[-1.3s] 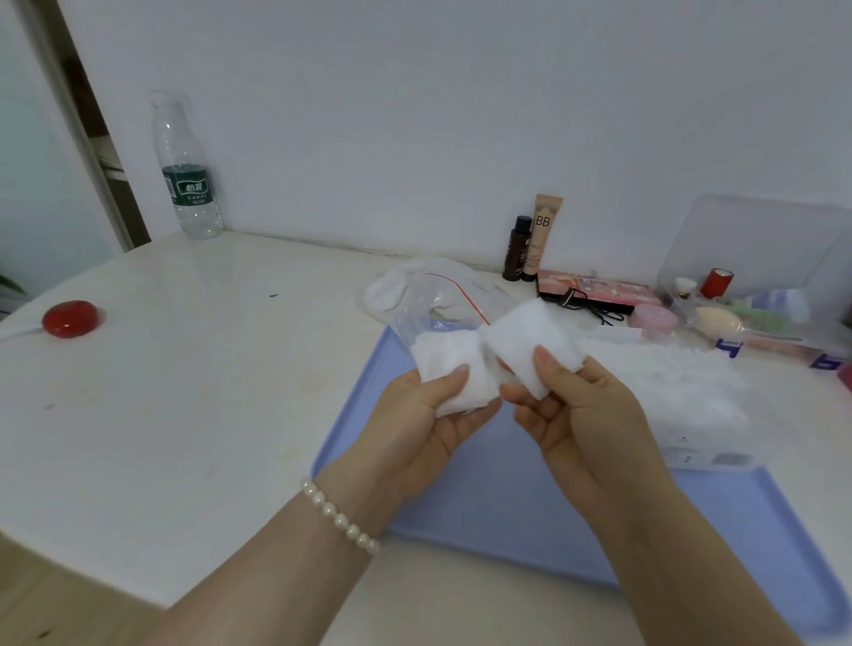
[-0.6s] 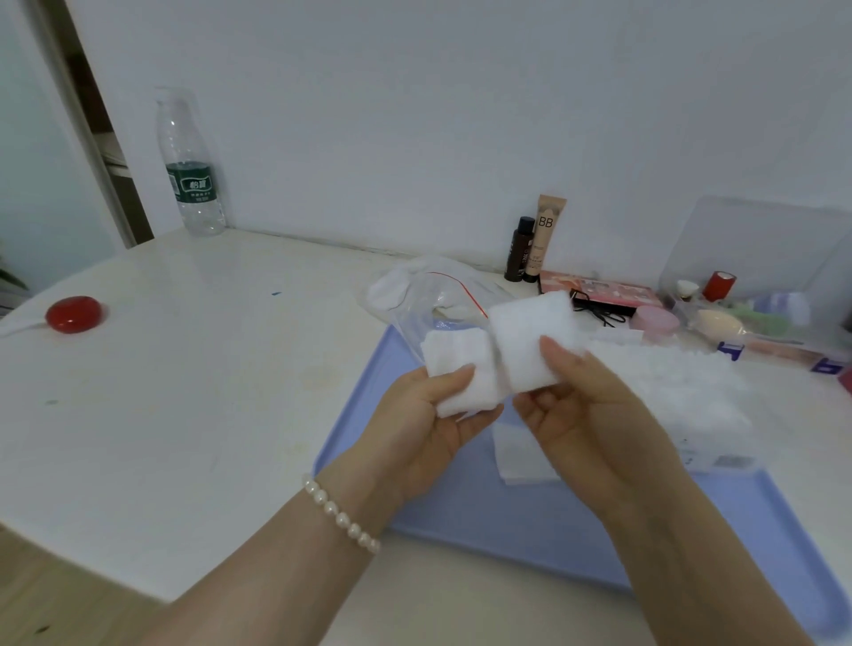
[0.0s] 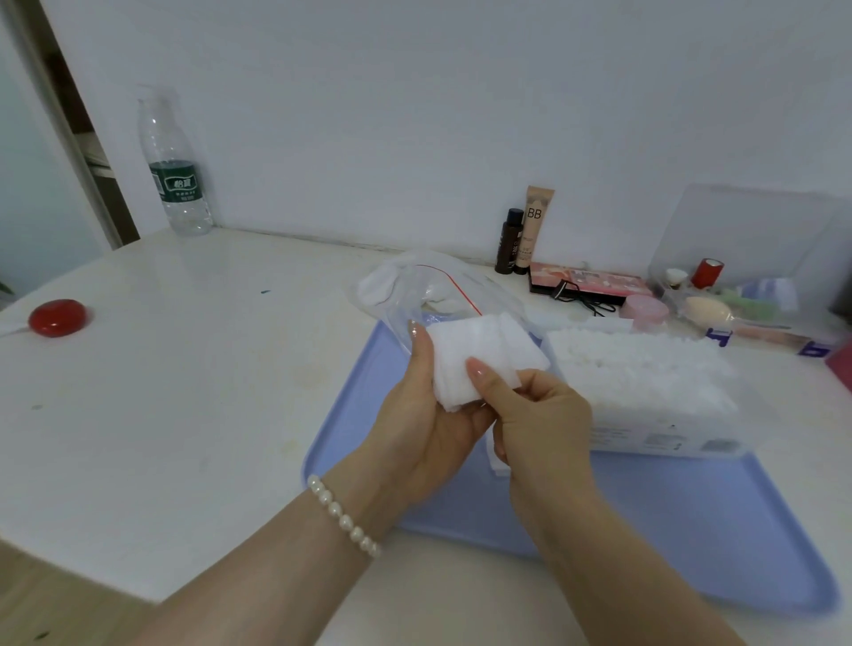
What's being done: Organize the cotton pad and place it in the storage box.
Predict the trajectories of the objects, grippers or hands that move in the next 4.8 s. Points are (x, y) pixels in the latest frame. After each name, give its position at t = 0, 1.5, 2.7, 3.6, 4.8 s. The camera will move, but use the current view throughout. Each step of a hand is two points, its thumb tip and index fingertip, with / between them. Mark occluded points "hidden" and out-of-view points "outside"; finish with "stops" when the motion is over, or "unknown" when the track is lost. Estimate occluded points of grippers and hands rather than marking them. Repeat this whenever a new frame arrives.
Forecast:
stack of white cotton pads: (466, 362) (451, 358) (439, 358) (464, 370) (795, 357)
white cotton pad: (503, 352) (478, 398) (507, 359) hidden hidden
clear plastic cotton pad storage box: (639, 393) (639, 393) (639, 393) (639, 393) (680, 389)
left hand: (424, 322)/(500, 336) (472, 373)/(491, 366) (443, 347)/(478, 333) (446, 332)/(507, 348) (735, 392)/(743, 386)
right hand: (469, 359)/(491, 400) (477, 379)/(481, 347) (564, 313)/(552, 312) (474, 358)/(492, 378) (772, 351)/(814, 370)

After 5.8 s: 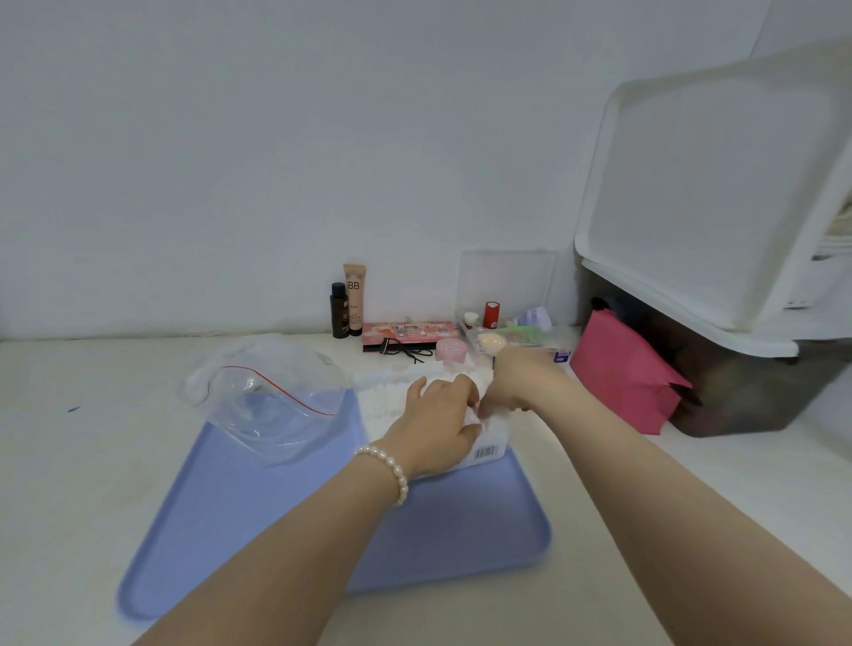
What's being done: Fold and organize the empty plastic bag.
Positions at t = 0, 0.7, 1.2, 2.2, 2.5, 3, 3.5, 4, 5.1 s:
clear plastic cotton pad storage box: (429, 421) (431, 422) (376, 438) (394, 438) (394, 441) (382, 440) (374, 426) (272, 403) (272, 403)
clear zip bag with red seal: (265, 396) (265, 396) (265, 396) (265, 396) (265, 396) (265, 396) (265, 396) (195, 377) (204, 276)
left hand: (476, 419)/(474, 399) (490, 428)/(482, 376) (380, 455)/(369, 395) (331, 405)/(339, 376) (312, 380)/(335, 399) (372, 424)/(364, 424) (371, 409)/(328, 409) (159, 409)/(173, 371) (180, 325)/(190, 305)
right hand: (481, 411)/(504, 397) (487, 402)/(497, 421) (438, 422)/(457, 438) (458, 386)/(448, 365) (476, 370)/(460, 385) (414, 424)/(429, 408) (436, 390)/(462, 364) (280, 419)/(285, 379) (258, 97)/(262, 105)

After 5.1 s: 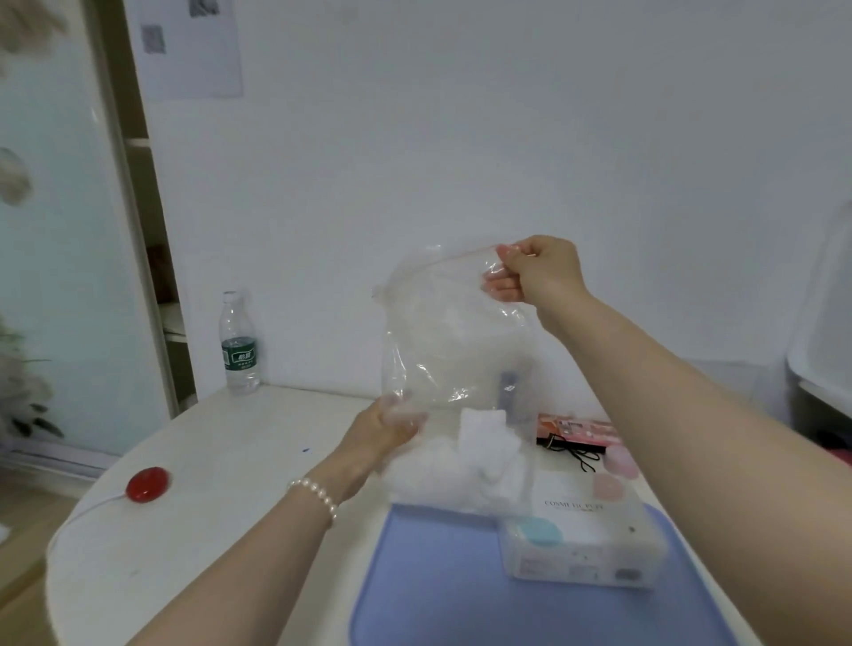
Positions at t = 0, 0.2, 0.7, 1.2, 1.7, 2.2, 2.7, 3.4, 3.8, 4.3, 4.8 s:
clear zip bag with red seal: (457, 386) (472, 422) (467, 467) (463, 470) (437, 432) (435, 393) (438, 443) (433, 468) (448, 466) (450, 451) (439, 414)
left hand: (431, 419)/(418, 393) (441, 503)/(437, 469) (412, 522)/(402, 505) (417, 517)/(409, 500) (405, 509)/(393, 500) (407, 454)/(407, 459) (386, 426)/(391, 426) (362, 406)/(364, 407) (376, 405)/(377, 413) (394, 390)/(398, 396) (382, 427)/(384, 425)
right hand: (502, 249)/(506, 256) (525, 277)/(526, 284) (471, 296)/(486, 307) (451, 343)/(463, 340) (498, 231)/(529, 223) (471, 415)/(476, 421) (480, 430)/(477, 427) (487, 442)/(507, 456) (530, 485)/(526, 472) (492, 381)/(489, 397) (488, 424)/(492, 432)

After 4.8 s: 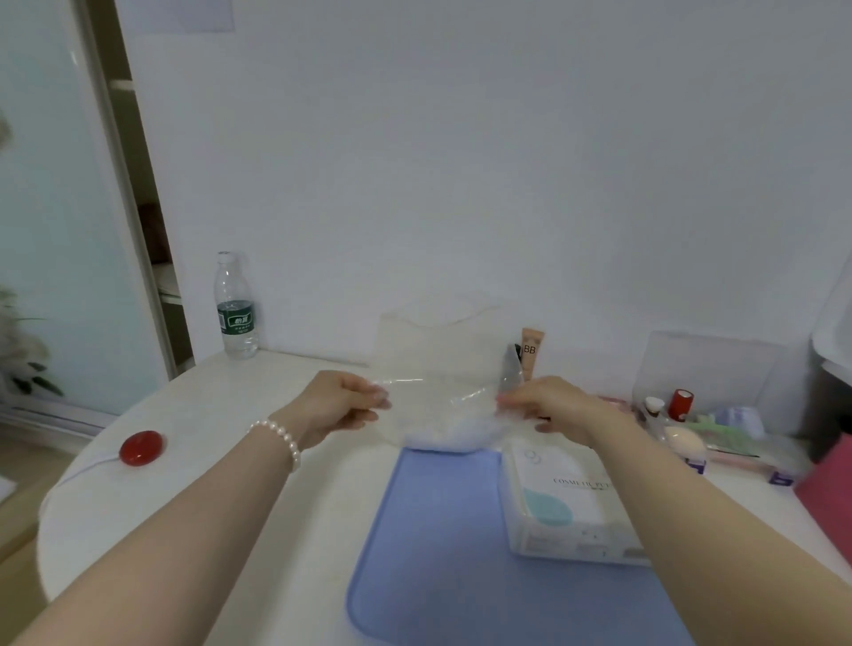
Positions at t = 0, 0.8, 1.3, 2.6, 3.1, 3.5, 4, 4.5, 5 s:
clear zip bag with red seal: (445, 386) (434, 455) (432, 456) (442, 482) (439, 484) stops
left hand: (383, 397)/(384, 395) (376, 433)/(382, 478) (372, 477)/(373, 462) (367, 414)/(380, 426) (374, 418)/(379, 430) (392, 422)/(401, 436) (384, 422)/(398, 430) (386, 420)/(396, 433) (372, 418)/(382, 433)
right hand: (495, 398)/(498, 406) (481, 416)/(484, 427) (491, 447)/(487, 433) (521, 421)/(520, 435) (517, 431)/(522, 444) (428, 418)/(447, 423) (398, 432)/(416, 439) (422, 432)/(432, 442) (468, 446)/(475, 452)

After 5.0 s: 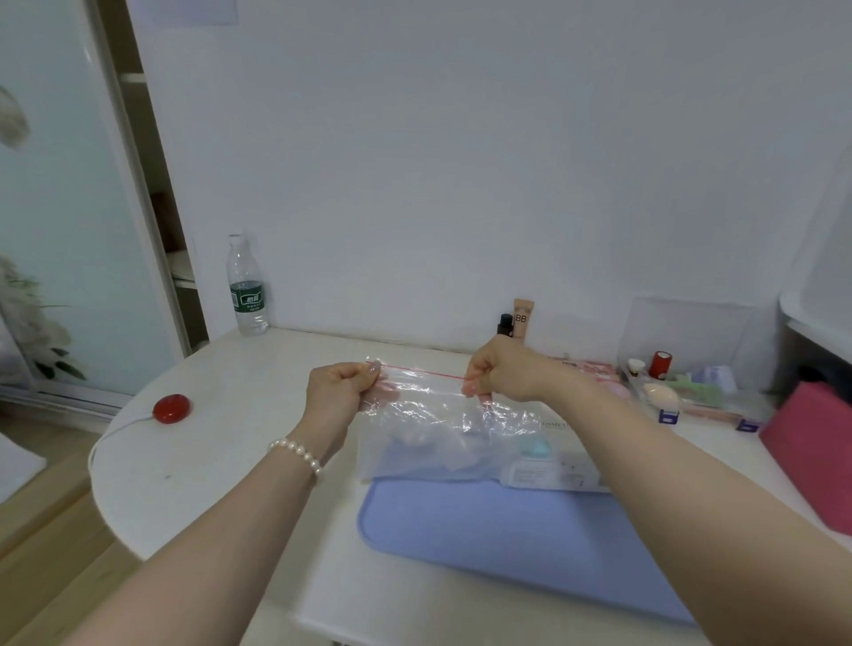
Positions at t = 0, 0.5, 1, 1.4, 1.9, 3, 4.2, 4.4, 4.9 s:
clear zip bag with red seal: (437, 426) (440, 426) (435, 421) (440, 411) (419, 400) (423, 418) (449, 348) (445, 363) (452, 366)
left hand: (377, 369)/(385, 380) (372, 370)/(379, 380) (369, 362)/(378, 371) (395, 402)/(389, 426) (349, 377)/(365, 398) (343, 341)/(375, 369) (408, 357)/(401, 342) (396, 368)/(400, 347) (456, 365)/(454, 345)
right hand: (460, 390)/(466, 394) (500, 393)/(505, 400) (504, 395)/(514, 411) (504, 359)/(501, 368) (480, 390)/(478, 371) (458, 394)/(434, 380) (491, 356)/(490, 351) (483, 370)/(483, 369) (454, 371)/(459, 353)

